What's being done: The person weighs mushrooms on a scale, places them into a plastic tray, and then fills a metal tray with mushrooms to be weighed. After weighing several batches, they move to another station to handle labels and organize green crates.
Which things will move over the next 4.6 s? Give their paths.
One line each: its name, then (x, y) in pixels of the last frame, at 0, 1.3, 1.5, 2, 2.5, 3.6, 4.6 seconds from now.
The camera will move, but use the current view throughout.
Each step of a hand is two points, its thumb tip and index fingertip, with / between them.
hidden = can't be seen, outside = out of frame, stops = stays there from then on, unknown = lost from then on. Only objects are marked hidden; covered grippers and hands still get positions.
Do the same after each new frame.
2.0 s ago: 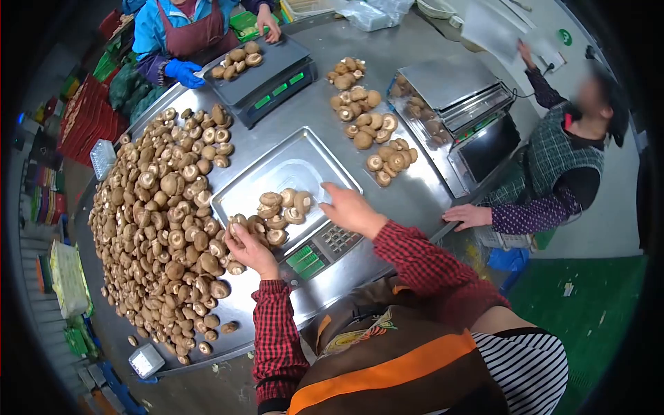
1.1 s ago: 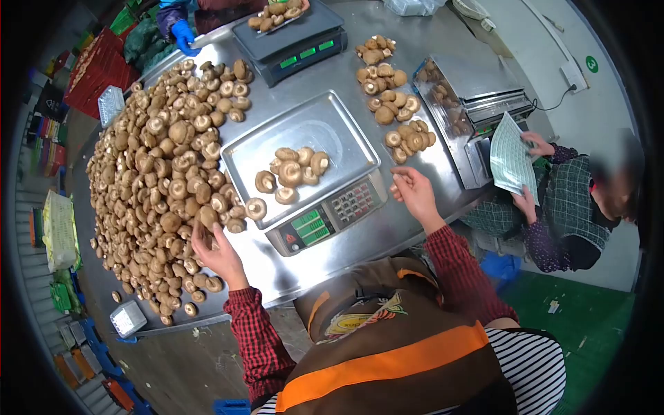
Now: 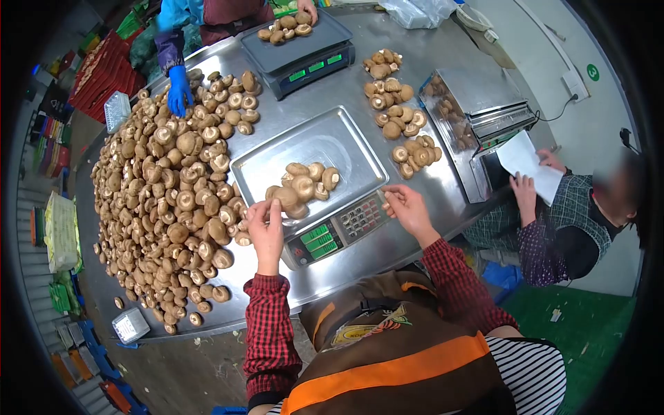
clear plastic tray of mushrooms: (306, 187) (430, 206) (425, 201) (439, 199) (449, 200) (450, 213) (450, 213)
left hand: (273, 204)/(270, 200) (428, 216)/(415, 197) (420, 209)/(406, 194) (426, 209)/(411, 201) (406, 252)/(402, 252) (389, 277)/(396, 264) (390, 280)/(390, 263)
right hand: (388, 194)/(383, 191) (444, 196)/(451, 192) (442, 190)/(448, 185) (467, 196)/(467, 195) (453, 205)/(448, 205) (456, 271)/(447, 269) (382, 386)/(384, 385)

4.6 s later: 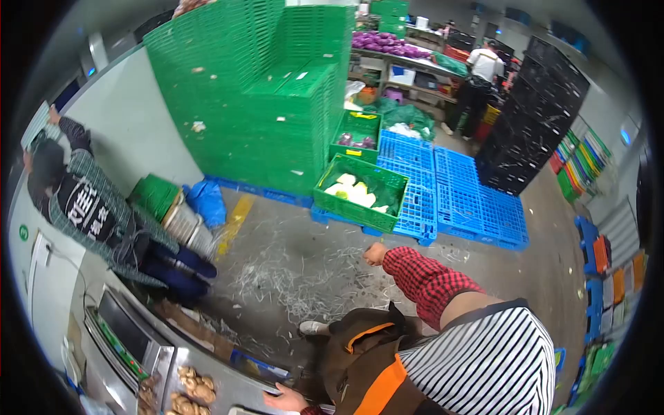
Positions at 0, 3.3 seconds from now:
right hand: (366, 262)/(364, 259) (357, 278)/(359, 275)

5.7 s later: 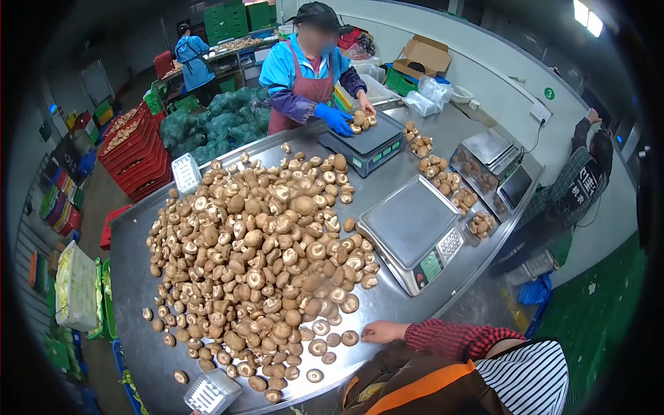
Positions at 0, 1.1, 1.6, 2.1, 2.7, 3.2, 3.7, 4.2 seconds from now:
clear plastic tray: hidden hidden (381, 303) (385, 327) (347, 317) (342, 314) (345, 310) (404, 234)

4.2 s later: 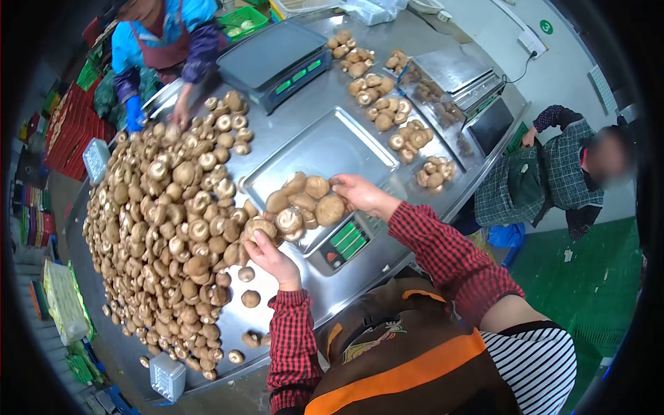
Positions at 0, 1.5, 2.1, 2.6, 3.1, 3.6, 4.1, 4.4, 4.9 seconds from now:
clear plastic tray: (301, 205) (314, 184) stops
large round brown mushroom: (330, 210) (330, 210) (330, 210) (330, 210) (330, 210) (330, 210) (340, 193) (347, 191) (334, 192)
left hand: (252, 235)/(258, 225) (500, 369)/(524, 355) (290, 362)/(293, 367) (297, 245)/(288, 239) (337, 204)/(340, 182) (214, 261)/(188, 269) (288, 220)/(291, 200) (282, 204)/(279, 196) (280, 200)/(274, 198)
right hand: (332, 189)/(324, 187) (381, 159)/(377, 157) (386, 157)/(382, 155) (378, 161)/(373, 159) (397, 172)/(392, 169) (386, 176)/(383, 170) (348, 203)/(349, 172) (351, 200)/(352, 170) (345, 201)/(345, 177)

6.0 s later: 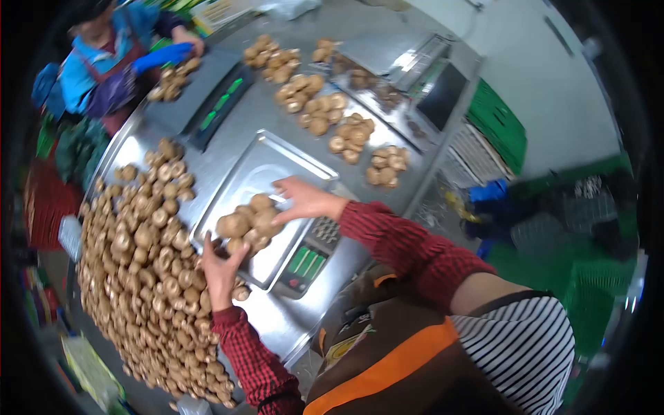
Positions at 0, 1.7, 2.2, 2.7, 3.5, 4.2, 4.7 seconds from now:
clear plastic tray: (249, 224) hidden hidden (325, 263) (264, 123) (325, 158) hidden

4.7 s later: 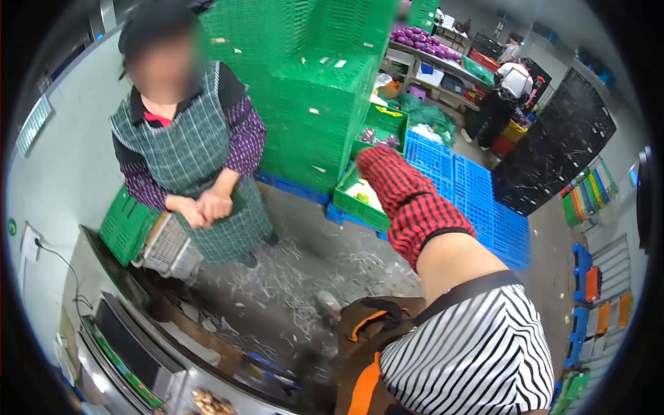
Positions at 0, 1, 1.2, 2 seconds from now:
left hand: (226, 411)/(222, 407) (217, 304)/(219, 302) (223, 312)/(224, 313) (247, 334)/(247, 335)
right hand: (352, 163)/(352, 150) (329, 252)/(338, 249) (354, 285)/(361, 283) (308, 266)/(311, 265)

